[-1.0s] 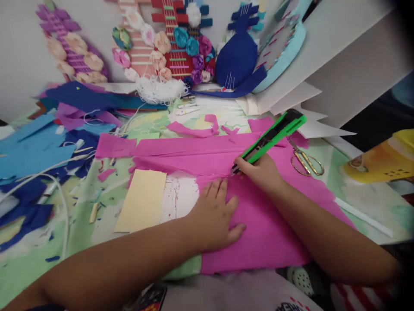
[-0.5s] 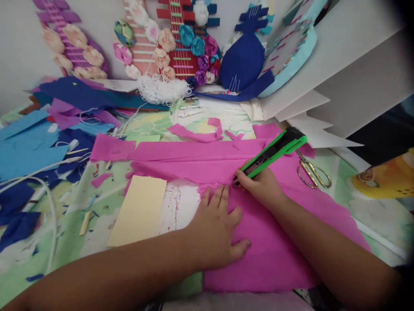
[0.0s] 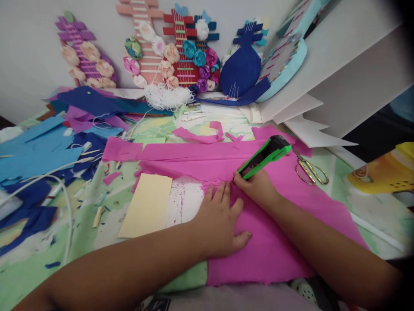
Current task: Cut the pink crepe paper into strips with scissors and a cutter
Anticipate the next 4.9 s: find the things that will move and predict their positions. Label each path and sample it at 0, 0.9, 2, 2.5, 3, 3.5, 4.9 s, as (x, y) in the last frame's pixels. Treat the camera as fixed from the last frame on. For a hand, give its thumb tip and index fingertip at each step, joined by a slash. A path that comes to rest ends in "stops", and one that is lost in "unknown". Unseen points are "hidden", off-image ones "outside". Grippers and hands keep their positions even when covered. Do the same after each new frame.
green and black utility knife: (263, 158) (262, 154) (250, 159) (275, 159) (270, 160) (275, 163) (272, 164)

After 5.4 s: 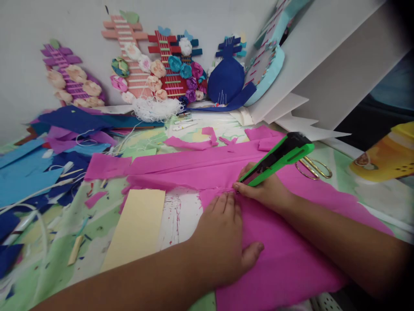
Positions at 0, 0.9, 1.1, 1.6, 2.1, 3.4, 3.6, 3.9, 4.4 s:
green and black utility knife: (273, 162) (269, 159) (267, 159) (267, 156) (265, 156) (261, 161) (267, 154) (259, 158) (263, 169)
right hand: (234, 185)/(243, 184) (233, 184)/(239, 185) (232, 186)/(239, 186) (236, 181)/(241, 185) (234, 184)/(239, 185) (233, 186)/(241, 190) (236, 175)/(243, 183) (235, 181)/(241, 187) (235, 194)/(244, 194)

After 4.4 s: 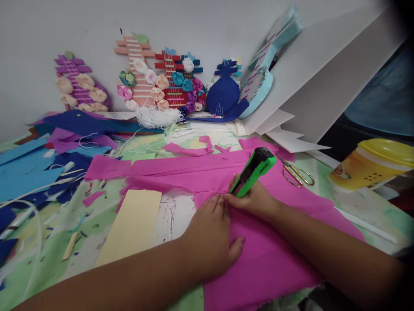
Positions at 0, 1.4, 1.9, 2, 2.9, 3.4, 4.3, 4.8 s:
green and black utility knife: (252, 174) (250, 165) (250, 164) (250, 164) (248, 166) (247, 166) stops

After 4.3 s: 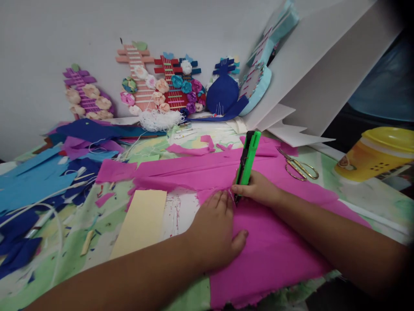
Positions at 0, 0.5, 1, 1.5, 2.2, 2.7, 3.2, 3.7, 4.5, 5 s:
green and black utility knife: (247, 163) (247, 166) (248, 165) (248, 167) (246, 166) (251, 174) (241, 167) (246, 170) (245, 172) (249, 174)
right hand: (229, 191)/(236, 190) (229, 197)/(235, 194) (230, 192)/(236, 191) (231, 197)/(236, 195) (230, 193)/(236, 194) (232, 203)/(240, 201) (230, 196)/(236, 196) (230, 194)/(238, 193) (230, 201)/(238, 198) (231, 207)/(240, 202)

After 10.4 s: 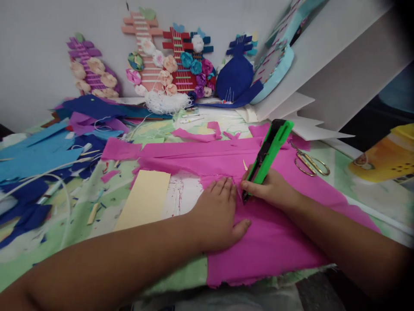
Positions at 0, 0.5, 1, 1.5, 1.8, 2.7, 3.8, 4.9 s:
green and black utility knife: (267, 157) (263, 162) (261, 164) (268, 158) (299, 173) (310, 191) (310, 191) (300, 189)
right hand: (240, 185)/(244, 188) (239, 192)/(246, 194) (238, 195)/(247, 197) (243, 185)/(248, 188) (252, 192)/(255, 190) (250, 201)/(256, 197) (250, 201)/(255, 199) (245, 203)/(250, 201)

